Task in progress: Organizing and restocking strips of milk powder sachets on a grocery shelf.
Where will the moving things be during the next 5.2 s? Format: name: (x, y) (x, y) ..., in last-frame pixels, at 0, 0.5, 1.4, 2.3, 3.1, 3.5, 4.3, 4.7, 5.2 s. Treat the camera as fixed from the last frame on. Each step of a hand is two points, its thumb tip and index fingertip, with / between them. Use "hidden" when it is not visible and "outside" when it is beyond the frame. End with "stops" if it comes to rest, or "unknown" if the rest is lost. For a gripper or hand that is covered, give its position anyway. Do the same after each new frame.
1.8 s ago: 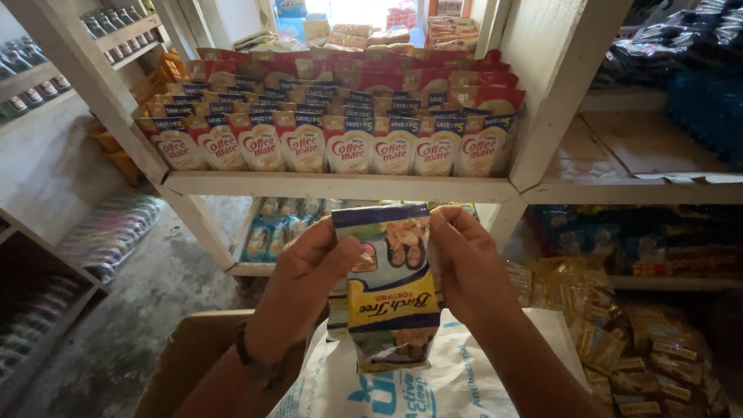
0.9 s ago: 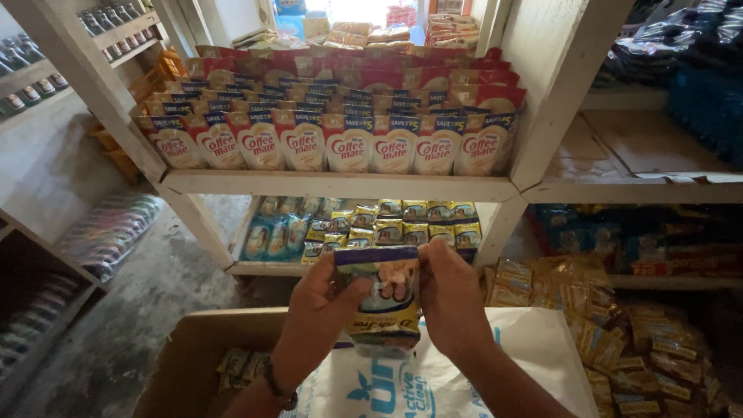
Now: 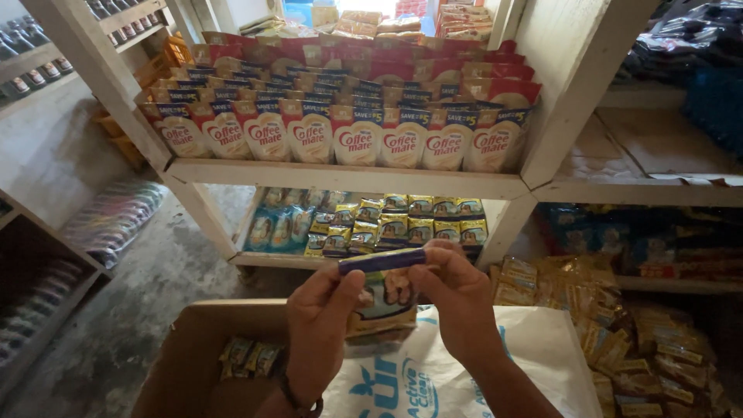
yellow and blue Birch Tree milk powder sachet strips: (382, 296) (387, 291) (407, 275) (391, 249) (402, 244) (415, 239) (408, 245) (412, 225) (422, 182)
left hand: (358, 280)/(365, 279) (360, 272)/(350, 264) (387, 243)/(353, 216) (372, 245)/(364, 225) (372, 249)/(378, 257) (416, 313)/(400, 287) (395, 349)/(389, 330) (384, 368)/(392, 355) (400, 355)/(402, 346)
right hand: (417, 275)/(412, 263) (422, 261)/(427, 259) (427, 259)/(421, 231) (395, 262)/(398, 229) (406, 229)/(414, 217) (420, 225)/(426, 211) (417, 216)/(421, 205) (428, 168)/(427, 162) (453, 98)/(445, 99)

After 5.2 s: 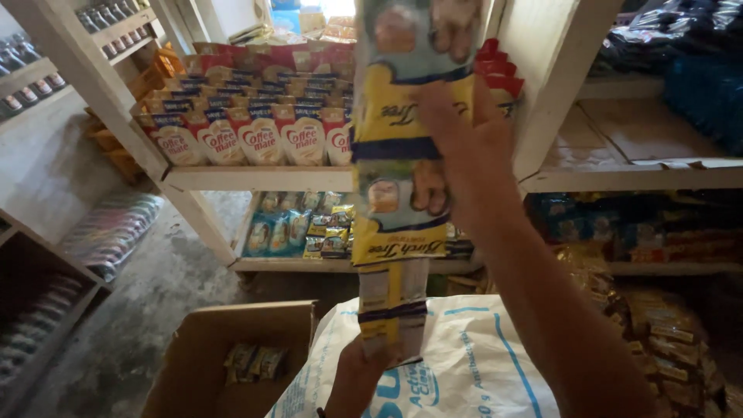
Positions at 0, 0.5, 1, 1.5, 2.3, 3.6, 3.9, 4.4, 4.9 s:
yellow and blue Birch Tree milk powder sachet strips: (406, 180) (371, 193) (395, 261) (384, 244) (373, 266) (323, 247) (352, 251) (367, 293) (346, 292)
left hand: (394, 351)/(396, 341) (356, 304)/(356, 283) (299, 181)/(335, 177) (320, 190)/(380, 197) (364, 217)/(354, 217) (270, 270)/(280, 244) (285, 283)/(314, 277) (340, 309)/(352, 255) (307, 275)/(333, 274)
right hand: (426, 98)/(421, 99) (391, 177)/(392, 155) (431, 258)/(440, 235) (399, 239)/(403, 206) (389, 224)/(387, 216) (342, 252)/(364, 213) (348, 259)/(343, 211) (363, 282)/(346, 241) (369, 217)/(363, 181)

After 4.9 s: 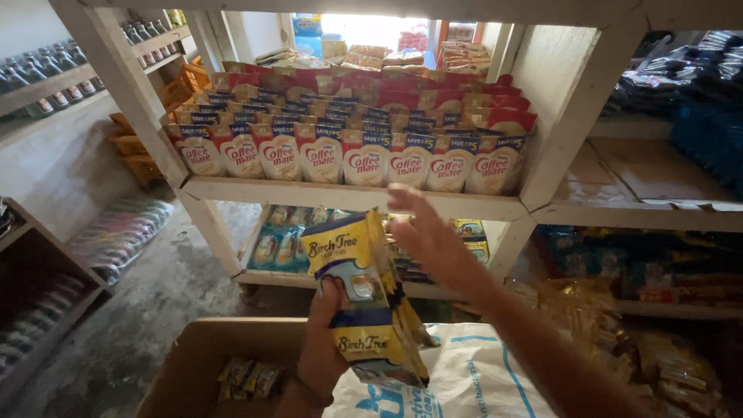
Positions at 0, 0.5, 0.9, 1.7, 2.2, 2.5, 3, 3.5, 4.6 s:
yellow and blue Birch Tree milk powder sachet strips: (363, 302) (366, 299) (363, 277) (367, 288) (371, 294) (362, 330) (373, 340) (372, 350) (369, 306)
left hand: (328, 283)/(352, 283) (335, 277)/(352, 273) (345, 250)/(356, 247) (345, 236)/(359, 243) (350, 242)/(362, 252) (336, 271)/(364, 286) (344, 306)/(373, 315) (351, 331)/(366, 333) (354, 290)/(363, 294)
right hand: (392, 230)/(387, 196) (379, 276)/(380, 229) (380, 299)/(377, 238) (372, 334)/(380, 297) (376, 335)/(383, 301) (375, 338)/(378, 323) (384, 334)/(388, 330) (404, 330)/(381, 342) (388, 293)/(383, 297)

